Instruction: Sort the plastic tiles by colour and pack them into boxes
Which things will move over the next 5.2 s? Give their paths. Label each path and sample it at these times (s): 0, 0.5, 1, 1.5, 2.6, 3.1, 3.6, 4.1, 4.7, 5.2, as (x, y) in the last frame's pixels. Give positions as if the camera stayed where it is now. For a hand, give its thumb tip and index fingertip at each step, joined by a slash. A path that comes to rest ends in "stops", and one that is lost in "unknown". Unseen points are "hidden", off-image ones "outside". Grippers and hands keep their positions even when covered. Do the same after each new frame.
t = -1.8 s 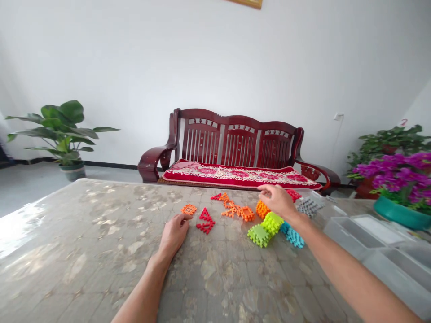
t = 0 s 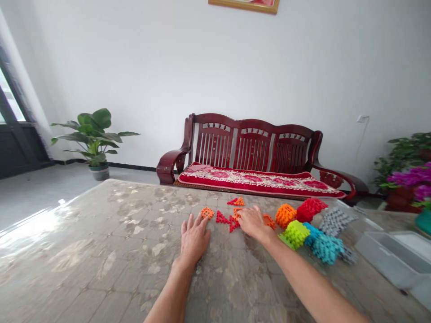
orange square tile: (207, 214) (207, 214) (207, 214) (207, 214) (207, 214) (207, 214) (202, 219) (212, 219) (256, 212) hidden
orange square tile: (238, 213) (233, 216) (228, 218) (236, 244) (265, 217) hidden hidden hidden hidden hidden
left hand: (206, 231)/(209, 218) (199, 229)/(204, 222) (199, 228)/(202, 220) (198, 228)/(203, 221) (198, 227)/(203, 221) (199, 229)/(203, 221) (196, 227)/(202, 218) (207, 216)/(209, 214) (203, 217)/(204, 214) (201, 223)/(205, 218)
right hand: (240, 217)/(240, 220) (238, 218)/(232, 211) (237, 213)/(235, 211) (240, 237)/(235, 224) (267, 215)/(271, 207) (240, 223)/(235, 218) (207, 221)/(205, 222) (221, 214)/(216, 205) (253, 216)/(255, 207) (271, 218)/(268, 205)

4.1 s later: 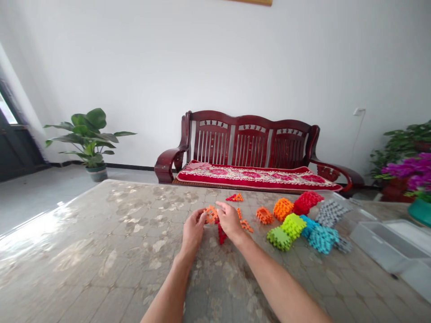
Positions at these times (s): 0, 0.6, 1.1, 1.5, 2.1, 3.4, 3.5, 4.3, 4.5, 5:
orange square tile: (211, 215) (254, 207) hidden hidden hidden hidden hidden hidden hidden hidden
left hand: (205, 212)/(208, 211) (202, 214)/(203, 211) (200, 220)/(204, 215) stops
right hand: (219, 210)/(214, 202) (251, 211)/(253, 202) (269, 212)/(266, 200) (270, 225)/(250, 205) (267, 220)/(253, 203) (241, 200)/(238, 200) (240, 202)/(238, 201) (244, 202)/(242, 204) (244, 203)/(241, 203) (242, 201)/(236, 197)

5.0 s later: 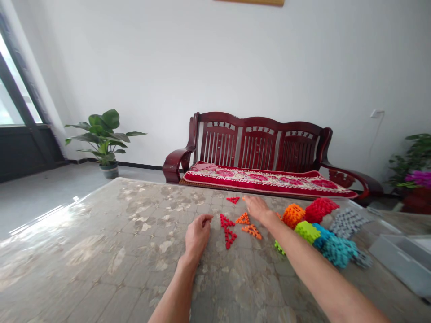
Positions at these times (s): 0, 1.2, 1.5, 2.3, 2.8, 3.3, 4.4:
orange triangle tile: hidden (250, 234) (273, 218) hidden hidden hidden hidden
right hand: (250, 205)/(243, 200) (266, 238)/(257, 226) (290, 222)/(286, 214) (261, 236)/(257, 231) (257, 234)/(255, 224) (260, 231)/(256, 222) (240, 224)/(235, 216)

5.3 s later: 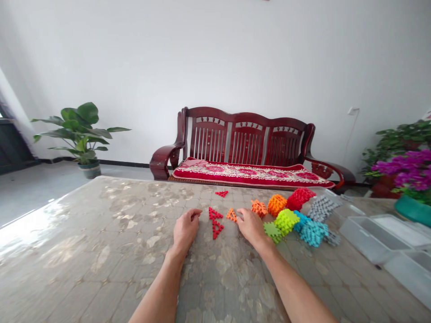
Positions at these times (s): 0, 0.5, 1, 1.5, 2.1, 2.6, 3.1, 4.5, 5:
red triangle tile: (214, 214) (214, 214) (214, 214) (215, 214) (224, 219) stops
red triangle tile: (217, 229) (217, 229) (217, 229) (218, 229) (231, 231) (230, 231) (276, 195) (300, 192) hidden
orange triangle tile: (232, 215) (230, 220) (258, 208) hidden hidden hidden hidden hidden hidden
left hand: (195, 217)/(200, 213) (195, 217)/(200, 213) (196, 217)/(200, 213) (213, 228)/(213, 211) (224, 226)/(224, 220) (218, 228)/(224, 226) (206, 220)/(210, 214) (207, 221)/(213, 217) (207, 221)/(212, 217)
right hand: (239, 217)/(237, 213) (243, 219)/(238, 211) (271, 206)/(269, 196) (237, 242)/(231, 235) (232, 238)/(233, 232) (240, 230)/(234, 228) (287, 201)/(285, 189) (297, 195)/(304, 182) (278, 182)/(278, 174)

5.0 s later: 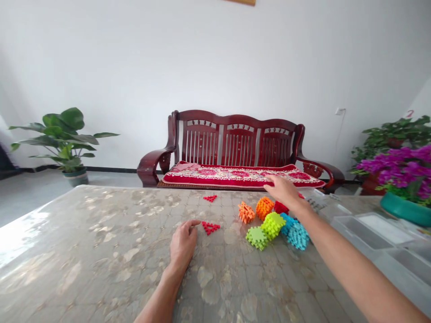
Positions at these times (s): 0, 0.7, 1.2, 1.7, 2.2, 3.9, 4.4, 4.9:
red triangle tile: (209, 228) (209, 228) (209, 228) (209, 228) (209, 228) (290, 189) hidden hidden
red triangle tile: (210, 198) (208, 201) (243, 185) (294, 188) hidden hidden hidden hidden
right hand: (265, 185)/(266, 177) (212, 202)/(208, 202) (241, 190)/(238, 181) (295, 190)/(290, 182) (282, 185)/(278, 180) (294, 189)/(287, 182) (299, 181)/(295, 178) unknown

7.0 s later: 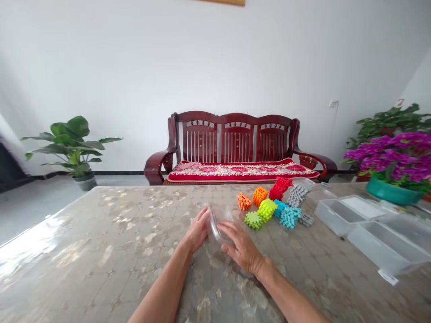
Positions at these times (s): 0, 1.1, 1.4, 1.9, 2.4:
clear lidded plastic container: (224, 226) (223, 234) stops
left hand: (210, 211)/(212, 206) (212, 224)/(214, 211) (211, 221)/(213, 210) (204, 207)/(220, 211) (204, 208)/(220, 212)
right hand: (221, 250)/(217, 228) (231, 208)/(228, 210) (230, 206)/(228, 208) (233, 205)/(230, 207) (234, 204)/(231, 207)

